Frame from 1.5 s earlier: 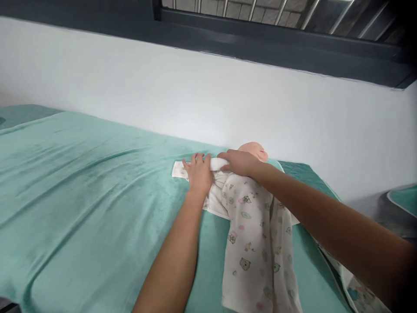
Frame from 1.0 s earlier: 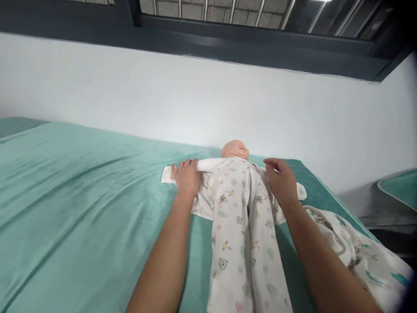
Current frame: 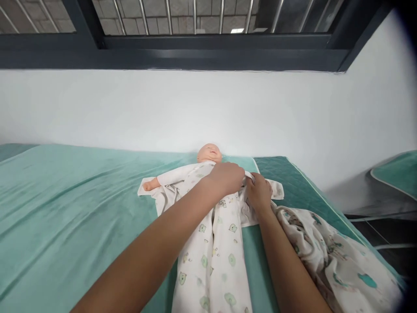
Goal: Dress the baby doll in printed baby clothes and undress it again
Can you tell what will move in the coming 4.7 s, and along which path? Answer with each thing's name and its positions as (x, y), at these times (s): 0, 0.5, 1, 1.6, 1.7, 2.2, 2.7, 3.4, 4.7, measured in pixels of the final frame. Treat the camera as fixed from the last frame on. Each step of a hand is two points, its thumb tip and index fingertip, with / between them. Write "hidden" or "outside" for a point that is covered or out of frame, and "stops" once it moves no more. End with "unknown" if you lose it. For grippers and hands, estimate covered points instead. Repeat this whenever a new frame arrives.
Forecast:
baby doll: (208, 178) (201, 176) (200, 174) (191, 174) (192, 174) (197, 180) (201, 182) (201, 186) (201, 186)
green-printed baby pants: (212, 243) (212, 243) (212, 243) (212, 243) (212, 243) (212, 243) (199, 246) (196, 253) (198, 261)
white baby shirt with pale print: (246, 207) (239, 200) (241, 203) (236, 200) (236, 200) (240, 206) (263, 205) stops
left hand: (239, 182)/(237, 183) (231, 175)/(234, 172) (238, 179)/(240, 173) (226, 173)/(230, 167) (228, 175)/(231, 169) (238, 183)/(238, 178) (187, 183)/(188, 173) (185, 185)/(189, 184) (197, 191)/(192, 198)
right hand: (251, 178)/(249, 175) (255, 177)/(252, 175) (254, 177)/(251, 176) (259, 176)/(260, 172) (262, 176)/(263, 171) (254, 173)/(253, 166) (209, 188)/(209, 173) (212, 191)/(204, 185) (196, 207)/(202, 194)

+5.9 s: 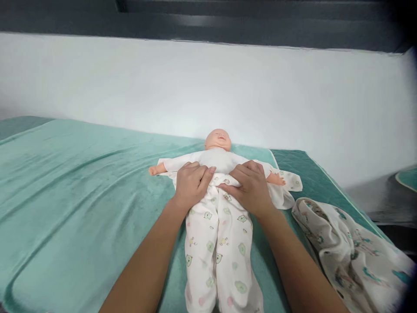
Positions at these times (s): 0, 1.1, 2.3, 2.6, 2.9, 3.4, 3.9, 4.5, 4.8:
left hand: (212, 168)/(203, 184) (197, 201)/(195, 200) (197, 197)/(193, 199) (196, 196)/(193, 199) (196, 195)/(193, 198) (195, 195)/(193, 199) stops
right hand: (220, 183)/(233, 186) (239, 197)/(247, 200) (243, 177)/(233, 180) (248, 177)/(244, 173) (241, 174)/(240, 183) (238, 175)/(241, 183) (235, 173)/(239, 182) (240, 177)/(243, 184) (239, 176)/(242, 182)

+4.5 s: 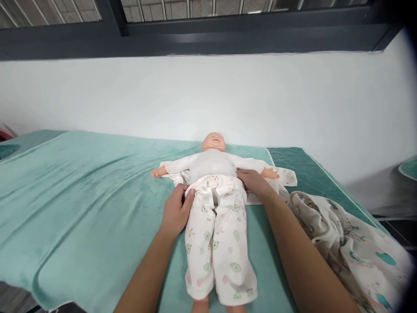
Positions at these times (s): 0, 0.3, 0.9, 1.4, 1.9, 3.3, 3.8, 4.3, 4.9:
green-printed baby pants: (217, 233) (213, 232) (211, 229) (215, 235) (226, 240) (222, 226) (222, 214) (224, 215) (221, 212)
left hand: (193, 190)/(191, 196) (193, 189)/(192, 195) (193, 189)/(191, 194) (200, 201)/(191, 201) (191, 204)/(194, 197) (202, 219)/(198, 209) (205, 214)/(201, 213) (225, 280)/(208, 219) (217, 267)/(210, 226)
right hand: (235, 174)/(238, 181) (234, 174)/(237, 180) (241, 180)/(233, 180) (212, 201)/(220, 189) (245, 227)/(250, 237) (239, 213)/(238, 195) (232, 207)/(238, 198) (241, 218)/(242, 217) (233, 258)/(236, 232)

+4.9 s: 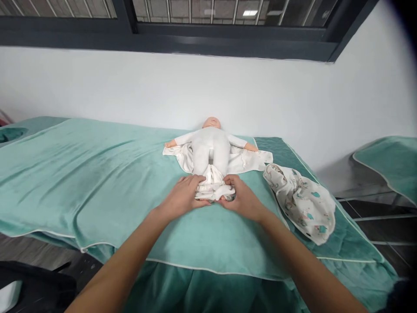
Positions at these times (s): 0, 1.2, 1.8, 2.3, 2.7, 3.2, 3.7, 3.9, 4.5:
baby doll: (211, 144) (211, 144) (211, 144) (211, 144) (211, 144) (208, 143) (184, 130) (153, 130) (125, 143)
green-printed baby pants: (213, 186) (217, 179) (222, 204) (208, 206) (176, 207) (178, 221) stops
left hand: (210, 205)/(206, 182) (160, 121)/(150, 129) (178, 127)/(152, 153) (212, 221)/(213, 204) (178, 176)/(167, 168) (201, 143)/(202, 151) (169, 124)/(178, 136) (134, 128)/(145, 139) (113, 146)/(119, 155)

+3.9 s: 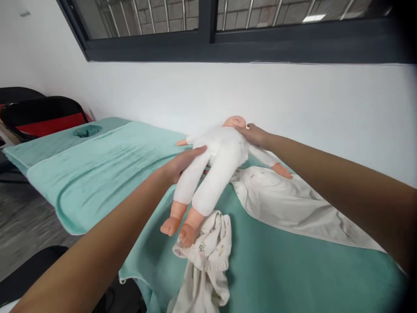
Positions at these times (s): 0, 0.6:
baby doll: (222, 148) (184, 157)
left hand: (208, 146)/(213, 159) (173, 158)/(174, 167)
right hand: (233, 127)/(245, 127) (213, 141)/(219, 140)

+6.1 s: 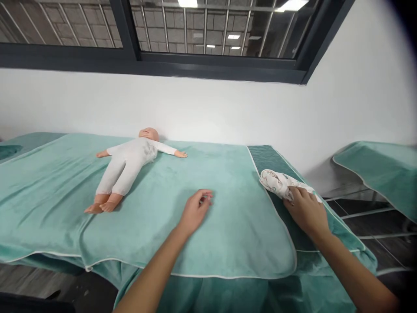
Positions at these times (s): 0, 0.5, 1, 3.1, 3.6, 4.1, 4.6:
teal-printed baby top: (285, 186) (200, 190) (203, 192) (213, 200) (215, 200) (209, 206) (210, 205)
teal-printed baby pants: hidden (206, 187) (214, 183) (288, 190) (277, 185) (250, 198) (250, 198)
left hand: (208, 198)/(211, 195) (190, 190)/(195, 182) (185, 187)/(192, 180) (185, 186)/(186, 181) (187, 186)/(188, 180) (186, 193)/(186, 187) (188, 199)/(182, 190)
right hand: (286, 197)/(289, 187) (223, 201)/(217, 194) (225, 169)/(221, 165) (314, 181)/(311, 183) (274, 187)/(273, 177) unknown

